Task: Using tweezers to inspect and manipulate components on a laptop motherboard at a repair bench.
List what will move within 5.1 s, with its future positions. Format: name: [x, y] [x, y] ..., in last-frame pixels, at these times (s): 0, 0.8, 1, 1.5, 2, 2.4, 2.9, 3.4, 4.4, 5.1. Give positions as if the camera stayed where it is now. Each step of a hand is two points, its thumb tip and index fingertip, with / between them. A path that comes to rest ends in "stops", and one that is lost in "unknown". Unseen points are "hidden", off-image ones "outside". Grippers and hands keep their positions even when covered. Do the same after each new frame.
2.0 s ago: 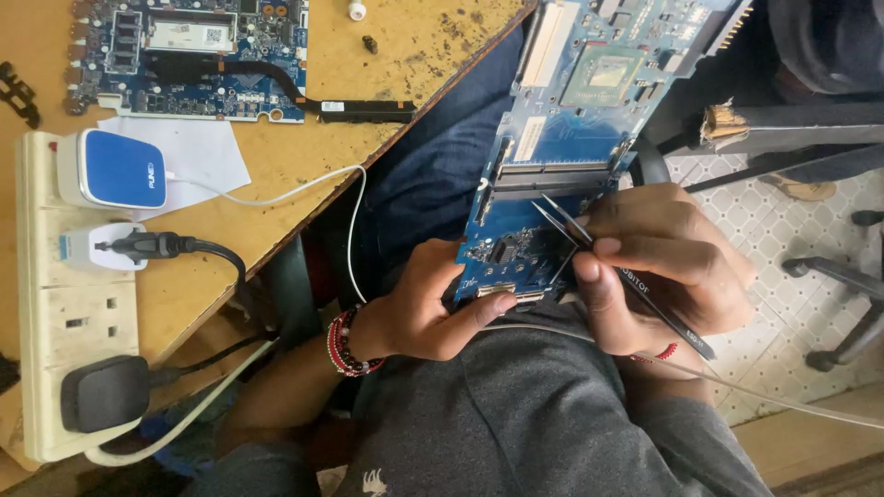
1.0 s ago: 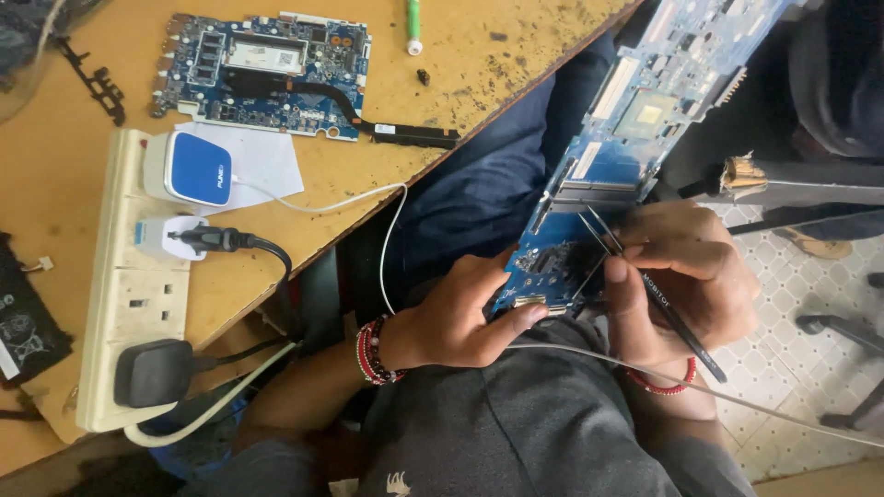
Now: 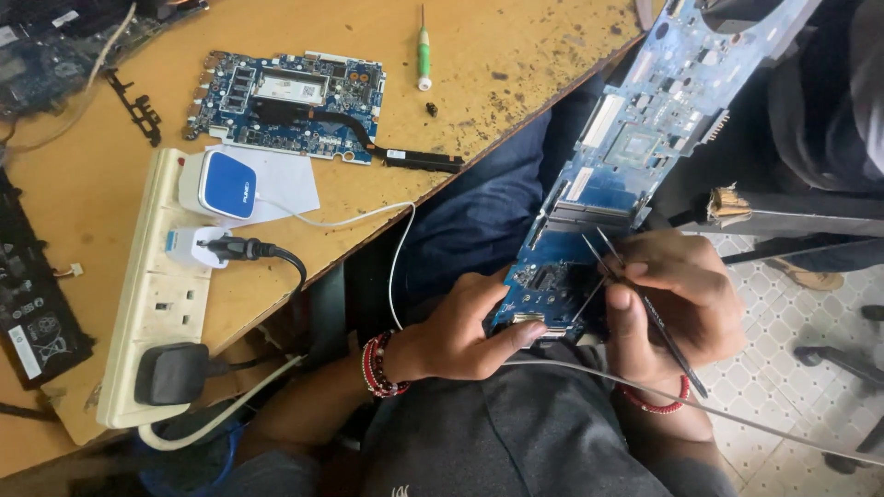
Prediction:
long blue laptop motherboard: [612, 182] [583, 169] [578, 164] [574, 163] [576, 165] [584, 175] [585, 175] [589, 184] [596, 185] [597, 183]
black metal tweezers: [645, 305] [607, 308] [602, 304] [594, 289] [603, 293] [608, 300] stops
left hand: [542, 325]/[556, 293] [530, 318]/[513, 314] [528, 315]/[507, 314] [530, 315]/[519, 303] [532, 316]/[515, 310] [533, 316]/[524, 309] [534, 319]/[523, 309] [534, 320]/[530, 313] [533, 320]/[530, 308] [533, 320]/[533, 302]
right hand: [619, 291]/[637, 275] [574, 299]/[581, 274] [578, 308]/[573, 277] [580, 284]/[572, 264] [581, 287]/[568, 272] [593, 297]/[581, 276] [591, 292]/[577, 276] [599, 299]/[583, 285] stops

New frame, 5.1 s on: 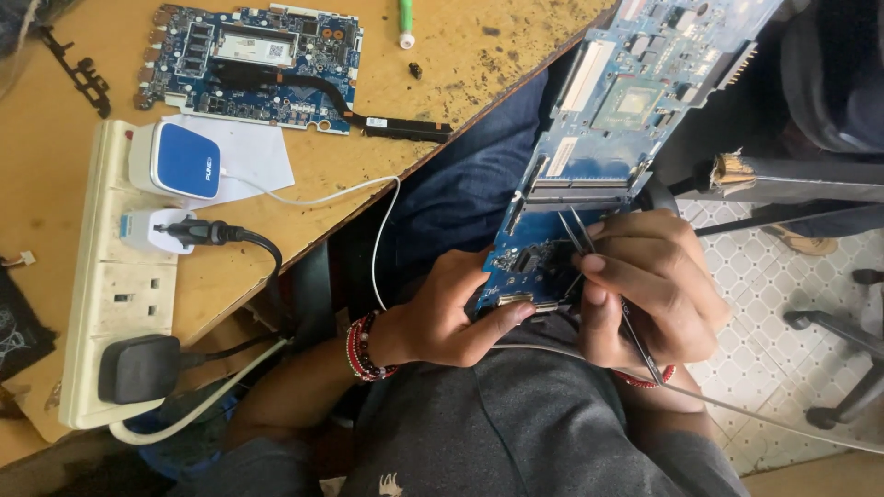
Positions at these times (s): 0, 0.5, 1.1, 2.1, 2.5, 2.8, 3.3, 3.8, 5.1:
long blue laptop motherboard: [602, 156] [599, 152] [595, 149] [595, 161] [595, 159] [587, 151] [593, 154] [597, 161] [586, 148]
black metal tweezers: [613, 294] [611, 294] [631, 266] [622, 283] [619, 282] [604, 275] [606, 281] [631, 285] [610, 279]
left hand: [529, 308]/[529, 288] [530, 303]/[528, 289] [527, 301]/[513, 299] [526, 301]/[517, 298] [527, 302]/[518, 300] [526, 300]/[521, 294] [527, 299]/[518, 297] [527, 301]/[518, 298] [526, 297]/[508, 297]
right hand: [598, 286]/[587, 266] [596, 286]/[585, 266] [607, 261]/[628, 240] [619, 309]/[613, 265] [608, 302]/[604, 259] [580, 273]/[582, 252] [584, 277]/[591, 259] [611, 288]/[626, 266] [588, 274]/[607, 266]

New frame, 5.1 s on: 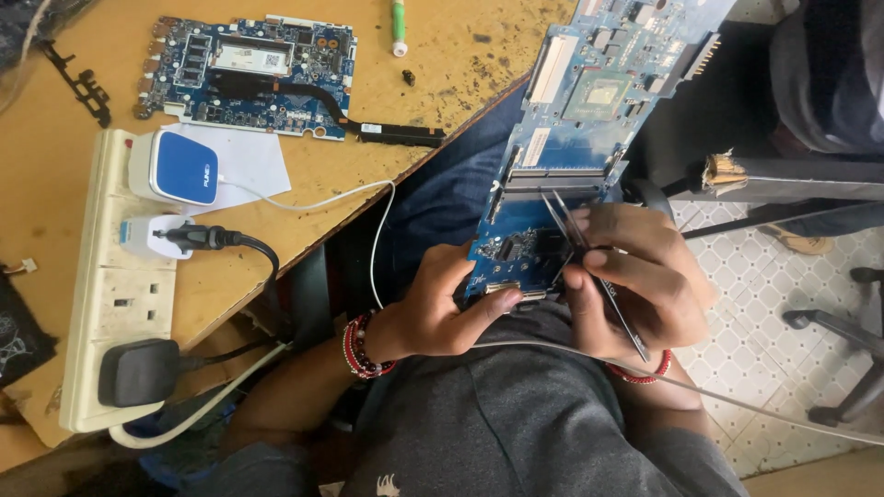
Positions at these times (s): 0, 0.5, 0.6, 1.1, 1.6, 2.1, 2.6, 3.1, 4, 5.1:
long blue laptop motherboard: [573, 146] [566, 140] [570, 142] [568, 142] [571, 145] [579, 155] [586, 156] [587, 156] [577, 150] [429, 108]
black metal tweezers: [598, 273] [597, 274] [598, 273] [605, 275] [613, 273] [620, 267] [674, 295] [670, 278] [737, 299] [634, 247]
left hand: [517, 294]/[501, 295] [515, 291]/[502, 290] [516, 289]/[503, 288] [516, 291]/[497, 293] [517, 288]/[506, 284] [516, 295]/[508, 293] [515, 294]/[514, 284] [517, 294]/[518, 280] [514, 291]/[509, 284] [463, 261]/[418, 272]
right hand: [577, 270]/[595, 261] [576, 270]/[586, 259] [578, 267]/[589, 259] [583, 266]/[599, 259] [589, 264]/[598, 260] [599, 249]/[615, 242] [642, 276]/[656, 265] [634, 261]/[648, 243] [727, 273]/[728, 270] [610, 228]/[642, 222]

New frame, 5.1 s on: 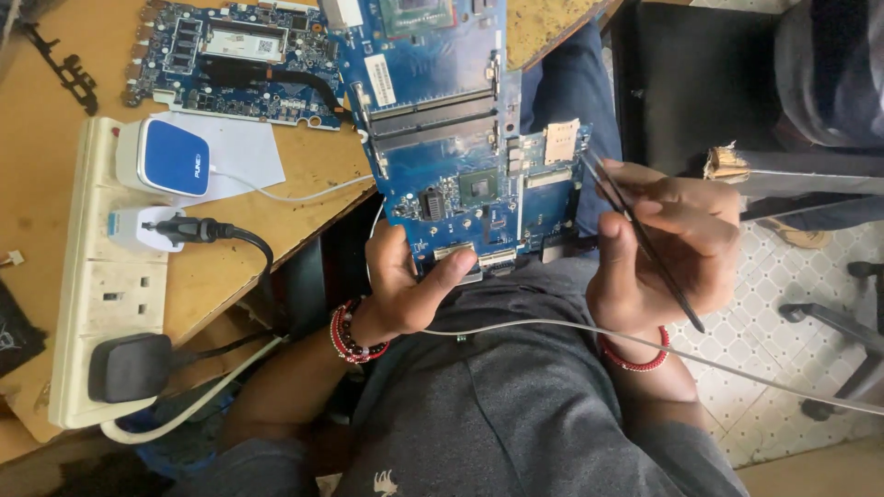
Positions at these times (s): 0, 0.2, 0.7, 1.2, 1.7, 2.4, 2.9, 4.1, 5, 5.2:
black metal tweezers: [642, 240] [626, 245] [630, 260] [625, 261] [654, 251] [647, 233] [643, 235] stops
left hand: [465, 253]/[418, 265] [460, 250]/[430, 250] [457, 252]/[433, 249] [457, 251]/[434, 251] [460, 256]/[423, 267] [460, 257]/[432, 260] [460, 256]/[437, 248] [461, 259]/[434, 261] [461, 257]/[445, 246] [462, 257]/[449, 237]
right hand: [618, 220]/[651, 214] [592, 225]/[628, 220] [605, 238]/[626, 234] [595, 233]/[615, 232] [628, 226]/[656, 223] [627, 210]/[652, 213] [620, 209]/[643, 216] stops

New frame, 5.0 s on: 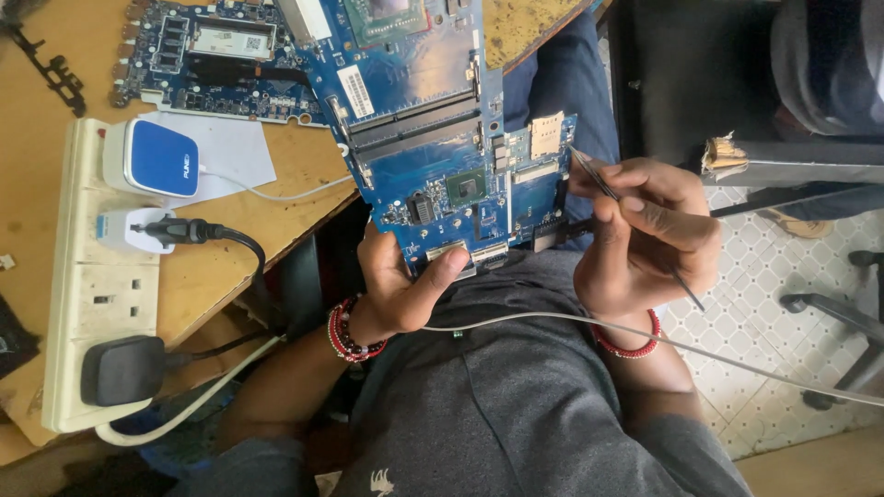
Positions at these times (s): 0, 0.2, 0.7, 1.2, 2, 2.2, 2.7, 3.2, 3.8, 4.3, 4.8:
left hand: [457, 252]/[441, 241] [458, 252]/[444, 232] [458, 254]/[445, 237] [459, 253]/[437, 257] [457, 250]/[424, 263] [457, 252]/[426, 262] [458, 251]/[430, 264] [459, 252]/[441, 238] [457, 254]/[436, 258] [459, 252]/[435, 264] [459, 251]/[424, 266]

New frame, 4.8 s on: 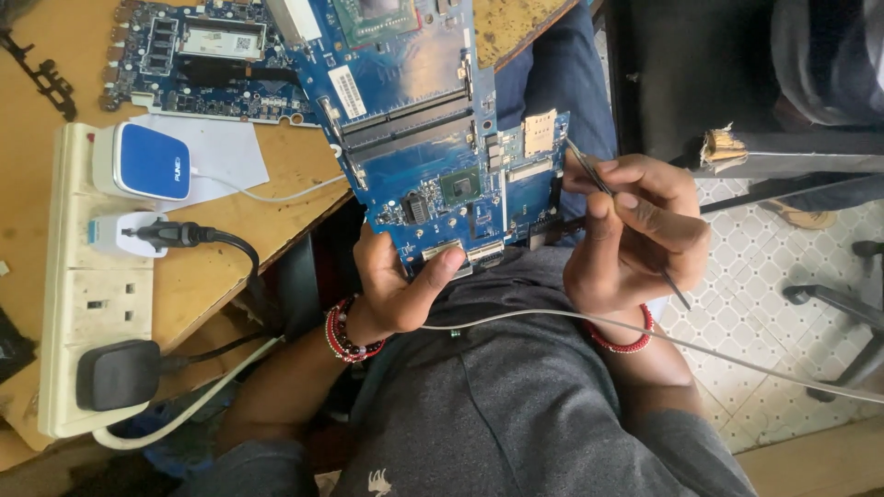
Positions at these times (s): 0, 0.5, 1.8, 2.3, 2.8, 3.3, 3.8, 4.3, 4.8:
left hand: [453, 251]/[419, 267] [452, 251]/[420, 267] [452, 249]/[433, 254] [452, 250]/[431, 252] [454, 248]/[410, 267] [453, 250]/[431, 252] [454, 247]/[430, 253] [455, 245]/[415, 265] [454, 249]/[432, 248]

